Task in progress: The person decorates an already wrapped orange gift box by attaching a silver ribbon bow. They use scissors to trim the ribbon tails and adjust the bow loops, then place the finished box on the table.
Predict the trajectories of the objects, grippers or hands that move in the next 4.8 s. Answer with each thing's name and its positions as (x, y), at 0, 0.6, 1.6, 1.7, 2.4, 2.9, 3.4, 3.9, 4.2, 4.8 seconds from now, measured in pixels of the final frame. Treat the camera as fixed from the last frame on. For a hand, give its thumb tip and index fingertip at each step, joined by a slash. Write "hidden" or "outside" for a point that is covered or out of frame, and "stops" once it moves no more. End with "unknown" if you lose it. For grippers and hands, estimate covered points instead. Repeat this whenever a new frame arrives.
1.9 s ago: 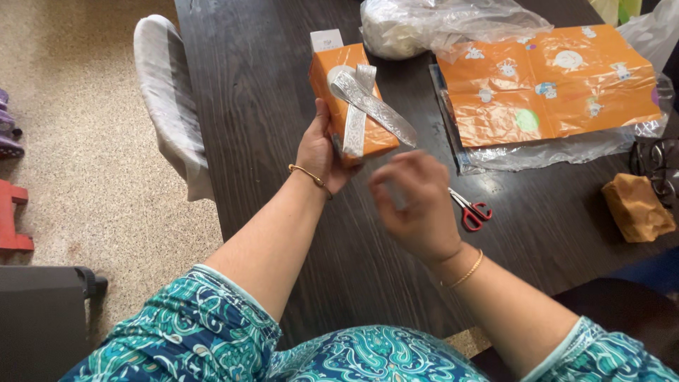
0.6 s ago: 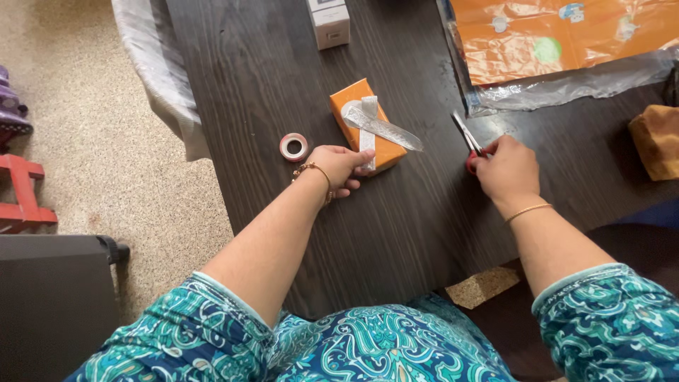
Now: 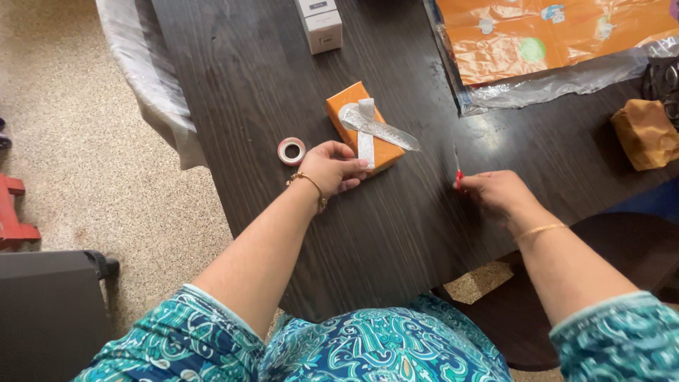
red-handled scissors: (458, 173) (399, 199) (376, 145) (370, 144) (372, 138) (384, 144) (398, 169) (362, 200) (365, 196) (365, 194)
left hand: (364, 164)/(352, 157) (360, 171)/(348, 159) (357, 163)/(353, 164) (357, 162)/(353, 164) (357, 159)/(356, 166) (368, 157)/(373, 165) (377, 154)/(374, 169) (380, 152)/(371, 166) (382, 152)/(373, 164) (378, 147)/(374, 160)
right hand: (455, 182)/(460, 189) (402, 214)/(415, 226) (376, 165)/(382, 170) (369, 162)/(371, 165) (369, 158)/(372, 162) (375, 158)/(391, 170) (381, 179)/(382, 197) (348, 208)/(352, 237) (351, 201)/(352, 229) (350, 201)/(357, 229)

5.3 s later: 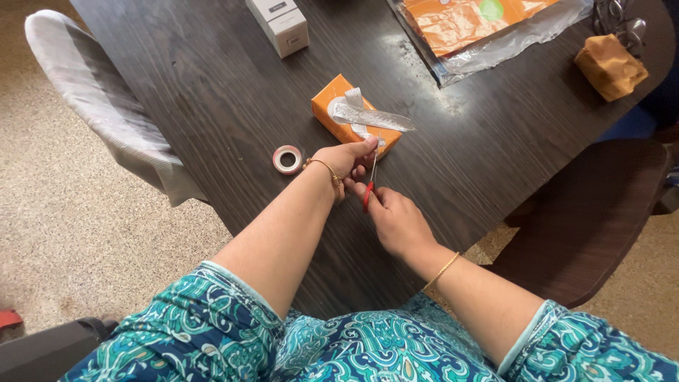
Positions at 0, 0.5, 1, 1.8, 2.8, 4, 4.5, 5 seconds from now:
red-handled scissors: (372, 178) (371, 180) (376, 179) (430, 170) (418, 111) (410, 114) (423, 135) (429, 135)
left hand: (375, 138)/(372, 152) (374, 138)/(372, 152) (375, 139)/(371, 153) (371, 145)/(365, 158) (400, 126)/(398, 121) (395, 134)/(399, 141) (388, 145)/(391, 152) (386, 143)/(386, 148)
right hand: (363, 188)/(373, 207) (359, 192)/(374, 214) (363, 191)/(380, 213) (419, 181)/(428, 197) (412, 125)/(421, 135) (406, 125)/(421, 134) (433, 143)/(449, 156) (445, 144)/(461, 143)

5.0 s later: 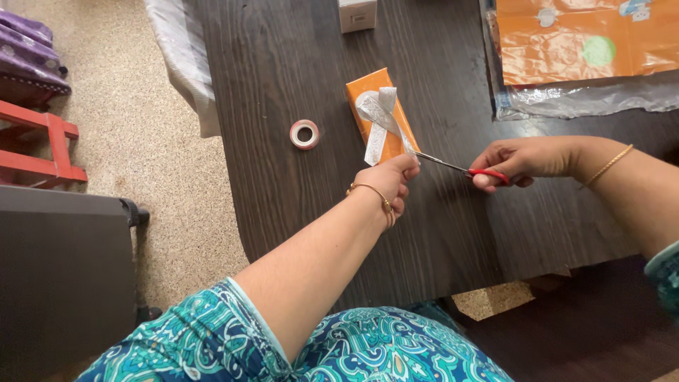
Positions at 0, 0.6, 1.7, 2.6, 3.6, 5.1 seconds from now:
red-handled scissors: (464, 170) (459, 168) (458, 168) (453, 166) (521, 158) (513, 166)
left hand: (415, 160)/(412, 165) (414, 160)/(411, 168) (414, 159)/(413, 169) (414, 162)/(413, 171) (449, 191)/(443, 197) (375, 146)/(359, 152)
right hand: (475, 187)/(495, 192) (472, 184)/(489, 193) (468, 185)/(494, 189) (463, 183)/(493, 184) (518, 182)/(528, 182) (439, 187)/(473, 142)

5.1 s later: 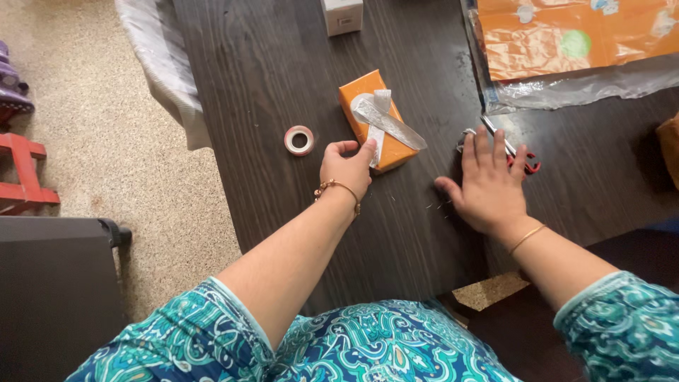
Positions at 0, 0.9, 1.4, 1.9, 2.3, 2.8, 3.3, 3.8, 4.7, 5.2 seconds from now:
red-handled scissors: (509, 147) (509, 147) (509, 147) (509, 147) (509, 147) (506, 149) (540, 153) (534, 156) (405, 161) (398, 160)
left hand: (374, 142)/(356, 150) (360, 181)/(367, 156) (367, 173)/(367, 160) (356, 133)/(353, 133) (355, 128)/(349, 126) (350, 128)/(349, 134) (363, 134)/(356, 141) stops
right hand: (438, 179)/(468, 133) (441, 133)/(432, 137) (421, 136)/(420, 143) (398, 127)/(402, 124) (423, 104)/(402, 118) (518, 157)/(527, 149) (523, 173)/(547, 175) (525, 183)/(551, 185) (416, 158)/(427, 197) (412, 152)/(420, 193)

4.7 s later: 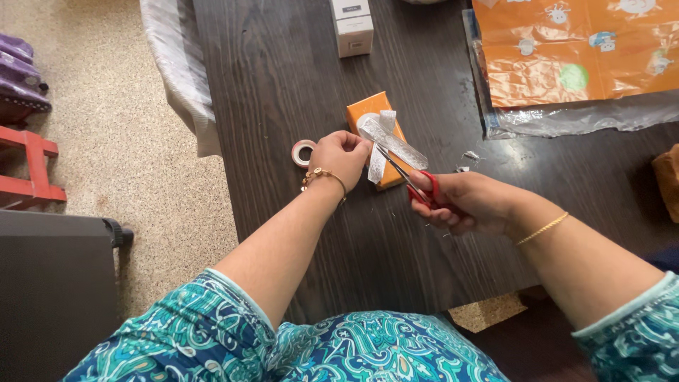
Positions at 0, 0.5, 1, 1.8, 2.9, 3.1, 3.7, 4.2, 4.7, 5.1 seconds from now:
orange gift box with silver ribbon bow: (383, 140) (383, 140) (383, 140) (383, 140) (383, 140) (383, 140) (364, 137) (396, 69) (377, 62) (388, 61)
red-handled scissors: (404, 175) (398, 174) (398, 171) (521, 168) (528, 182) stops
left hand: (367, 143)/(363, 150) (366, 144)/(362, 151) (366, 143)/(362, 151) (334, 175)/(336, 173) (373, 134)/(355, 108) (332, 143)/(349, 154) (334, 138)/(354, 144) (343, 63)/(365, 79) (329, 59)/(394, 61) (336, 57)/(400, 59)
right hand: (415, 173)/(424, 211) (412, 168)/(418, 206) (407, 167)/(414, 201) (504, 195)/(530, 199) (437, 152)/(431, 141) (445, 130)/(414, 140) (403, 131)/(374, 136) (435, 91)/(397, 68) (440, 51)/(414, 52) (413, 84)/(421, 74)

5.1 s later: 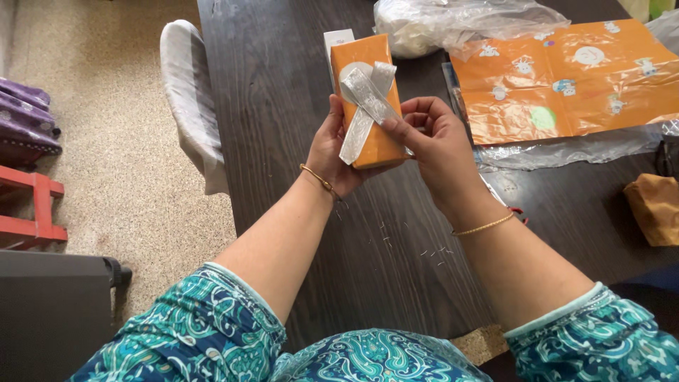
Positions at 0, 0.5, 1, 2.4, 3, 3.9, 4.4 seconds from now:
orange gift box with silver ribbon bow: (369, 102) (375, 111) (382, 109) (386, 145) (367, 145) (308, 150) (334, 141)
left hand: (328, 97)/(383, 98) (336, 102)/(383, 105) (343, 96)/(389, 99) (352, 134)/(375, 142) (321, 107)/(364, 141) (270, 144)/(331, 140) (306, 143)/(356, 137)
right hand: (392, 119)/(400, 111) (380, 112)/(406, 105) (381, 101)/(387, 83) (414, 157)/(387, 141) (392, 157)/(397, 134) (389, 148)/(375, 143) (391, 143)/(387, 134)

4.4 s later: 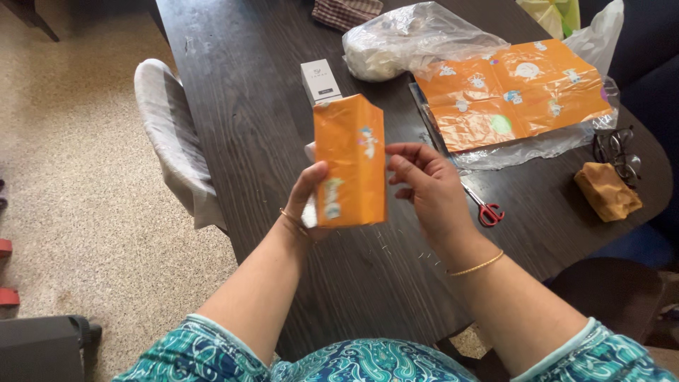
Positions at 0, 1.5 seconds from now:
orange gift box with silver ribbon bow: (349, 161) (401, 148)
left hand: (321, 166)/(360, 157) (354, 189)/(349, 143)
right hand: (397, 159)/(390, 152) (405, 185)/(420, 127)

